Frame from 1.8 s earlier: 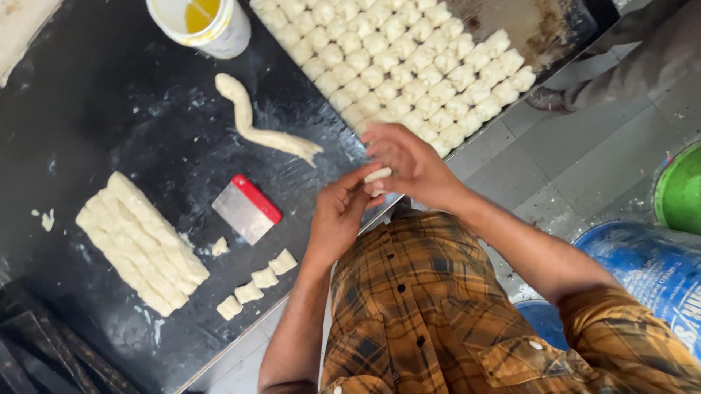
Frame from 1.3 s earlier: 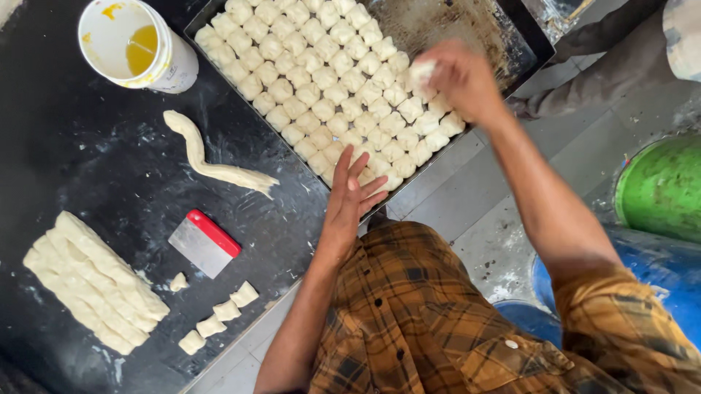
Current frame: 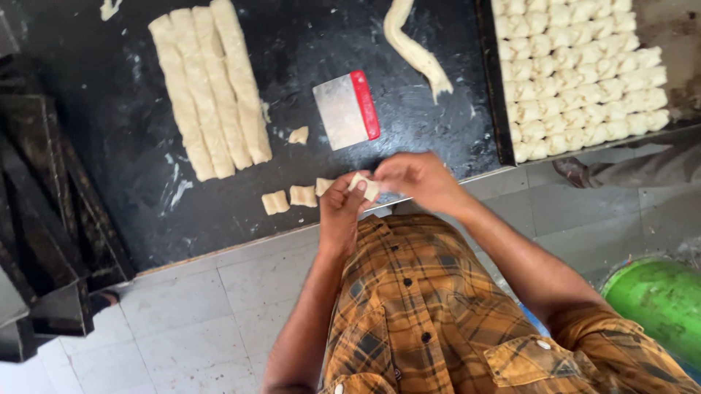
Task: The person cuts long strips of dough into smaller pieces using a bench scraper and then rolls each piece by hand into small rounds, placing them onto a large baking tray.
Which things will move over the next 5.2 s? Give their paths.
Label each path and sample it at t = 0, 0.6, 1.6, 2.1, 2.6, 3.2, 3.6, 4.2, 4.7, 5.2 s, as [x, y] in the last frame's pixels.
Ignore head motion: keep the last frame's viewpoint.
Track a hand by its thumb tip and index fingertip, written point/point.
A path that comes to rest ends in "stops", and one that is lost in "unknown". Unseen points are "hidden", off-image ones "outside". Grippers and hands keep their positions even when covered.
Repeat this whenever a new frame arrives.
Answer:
small dough piece: [365, 187] [369, 166] [367, 154] [375, 156] [418, 159] [567, 152] [641, 61] hidden hidden hidden
small dough piece: [325, 187] [325, 187] [325, 187] [325, 187] [325, 187] [325, 187] [325, 187] [388, 140] [309, 195] [290, 173]
curved dough rope with torn end: [401, 42] [391, 52] [383, 50] stops
left hand: [362, 183]/[365, 173] [368, 166]/[368, 154] [371, 153]/[375, 135] [370, 159]/[385, 144] [417, 165]/[429, 149] [565, 139]/[565, 130] [554, 131]/[534, 114] [296, 173]/[292, 159] [297, 197]/[299, 186] [284, 179]/[279, 160]
right hand: [387, 173]/[386, 165] [433, 118]/[430, 111] [372, 154]/[370, 148] [388, 155]/[389, 123] [416, 181]/[421, 164] [575, 161]/[567, 130] [640, 61]/[644, 49] [404, 145]/[399, 131] [311, 195]/[309, 179] [302, 168]/[290, 156]

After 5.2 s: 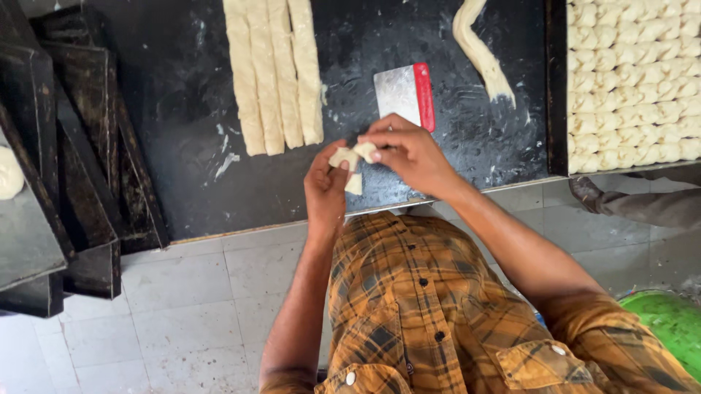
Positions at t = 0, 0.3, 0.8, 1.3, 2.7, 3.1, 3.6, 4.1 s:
small dough piece: [344, 159] [385, 158] [427, 156] [444, 163] outside outside hidden hidden
small dough piece: [354, 184] [354, 184] [354, 184] [354, 184] [354, 184] [354, 184] [354, 184] [384, 178]
left hand: [347, 163]/[345, 143] [391, 166]/[395, 141] [448, 158]/[458, 136] [488, 165]/[498, 145] [614, 160]/[586, 126] [557, 150]/[548, 135] [331, 180]/[320, 166] [390, 173]/[395, 166]
right hand: [373, 154]/[364, 139] [407, 169]/[408, 158] [463, 175]/[463, 157] [503, 154]/[490, 137] outside outside [398, 167]/[397, 150] [423, 176]/[424, 165]

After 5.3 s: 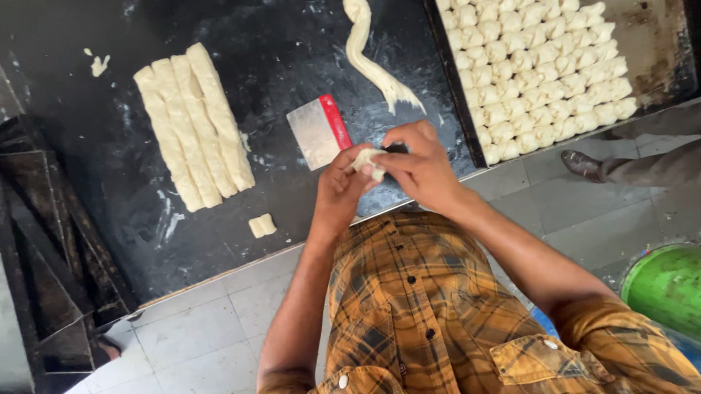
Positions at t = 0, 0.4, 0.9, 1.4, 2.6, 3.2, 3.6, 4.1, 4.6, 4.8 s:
small dough piece: [369, 163] [360, 169] [360, 176] [383, 168] [565, 14] hidden hidden hidden hidden hidden
small dough piece: [262, 225] [262, 225] [262, 225] [262, 225] [262, 225] [262, 225] [297, 208] [350, 163] [369, 137] [377, 142]
left hand: [369, 169]/[370, 149] [354, 168]/[360, 149] [368, 179]/[370, 160] [389, 161]/[404, 148] [473, 148]/[468, 130] [209, 260]/[191, 254] [294, 213]/[292, 202] [352, 162]/[350, 151] [371, 141]/[367, 128] [374, 148]/[374, 128]
right hand: [386, 168]/[377, 160] [363, 181]/[356, 167] [383, 167]/[372, 155] [396, 189]/[399, 176] [599, 8]/outside [280, 200]/[278, 186] [309, 211]/[301, 197] [424, 85]/[419, 81] [403, 127]/[394, 111] [395, 142]/[382, 135]

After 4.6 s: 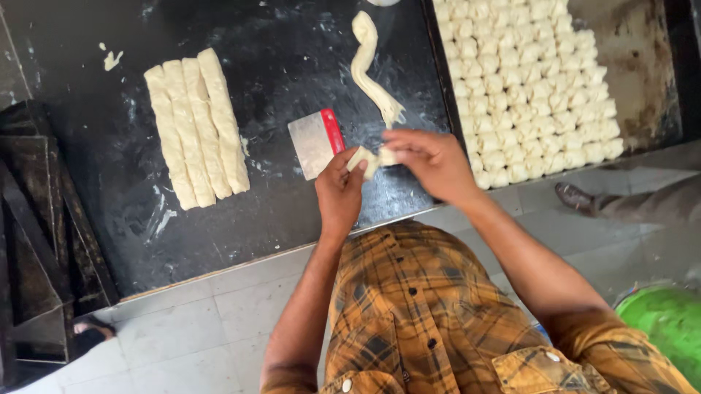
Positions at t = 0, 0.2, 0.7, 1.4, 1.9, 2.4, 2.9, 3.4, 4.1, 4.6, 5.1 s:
small dough piece: [363, 161] [369, 168] [353, 178] [353, 180] [382, 178] [459, 149] [584, 12] hidden hidden hidden hidden
long straight dough strip: [225, 120] [225, 120] [225, 120] [225, 120] [225, 120] [225, 120] [225, 120] [225, 120] [250, 141] [219, 263] [216, 304]
left hand: [363, 166]/[360, 152] [365, 174]/[367, 153] [353, 179]/[354, 159] [358, 190]/[358, 173] [374, 177]/[391, 163] [467, 140]/[457, 108] [449, 156]/[435, 134] [369, 182]/[374, 171] [235, 252]/[247, 231] [152, 287]/[204, 238] [145, 328]/[204, 284]
right hand: [396, 156]/[388, 140] [386, 172]/[374, 165] [363, 190]/[355, 176] [368, 180]/[361, 169] [384, 189]/[381, 179] [478, 151]/[469, 132] [585, 10]/[589, 5] [374, 67]/[372, 50] [247, 155]/[233, 125] [235, 200]/[233, 176] [230, 240]/[236, 226]

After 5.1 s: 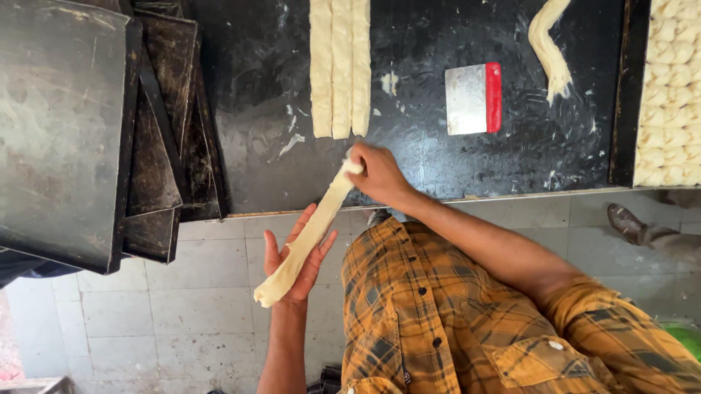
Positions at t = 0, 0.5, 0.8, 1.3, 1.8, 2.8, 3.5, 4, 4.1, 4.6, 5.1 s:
bench scraper with red handle: [473, 98] [473, 98] [473, 98] [473, 98] [473, 98] [473, 98] [624, 114] [608, 104] [614, 89] [576, 113] [516, 100]
long straight dough strip: [313, 230] [473, 152] [496, 142] [534, 143] [561, 149] [536, 145] [483, 141] [468, 147] [469, 141] [460, 144] [436, 137]
left hand: [261, 229]/[314, 206] [411, 123]/[461, 141] [447, 105]/[483, 132] [456, 126]/[474, 143] [468, 158]/[463, 150] [425, 150]/[422, 138] [374, 129]/[368, 131] [374, 132]/[369, 135] [376, 133]/[371, 135] [388, 132]/[384, 131] [386, 130]/[383, 128]
right hand: [348, 172]/[360, 160] [565, 134]/[576, 118] [539, 168]/[569, 132] [524, 193]/[560, 140] [500, 207]/[536, 149] [538, 104]/[599, 83] [615, 129]/[642, 118] [592, 120]/[618, 106] [589, 118]/[614, 104] [554, 126]/[577, 109] [505, 118]/[526, 105]

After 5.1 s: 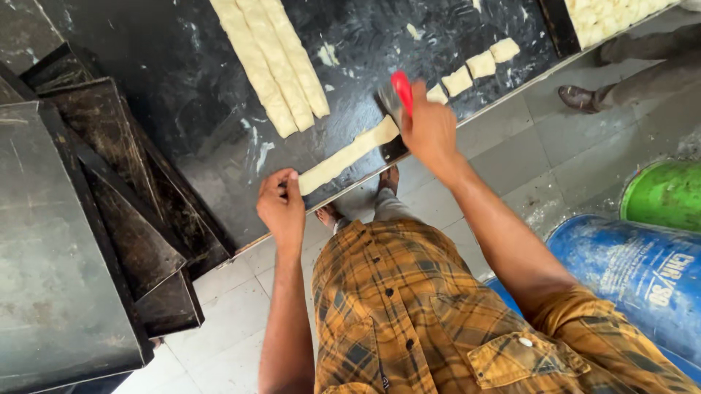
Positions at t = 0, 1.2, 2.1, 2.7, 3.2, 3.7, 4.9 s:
bench scraper with red handle: [398, 97] [244, 155] [376, 72] stops
small dough piece: hidden hidden [358, 143] [444, 125] [506, 92] [593, 74] hidden
small dough piece: [504, 50] [504, 50] [504, 50] [504, 50] [504, 50] hidden [413, 131]
left hand: [292, 175]/[290, 173] [276, 188]/[263, 182] [362, 145]/[363, 123] [432, 128]/[436, 111] [494, 99]/[507, 83] [576, 87]/[588, 60] [380, 132]/[375, 121]
right hand: [405, 107]/[417, 87] [296, 164]/[300, 145] [367, 145]/[363, 140] [470, 106]/[438, 89] [509, 122]/[516, 91] [642, 57]/[595, 28] [436, 132]/[436, 117]

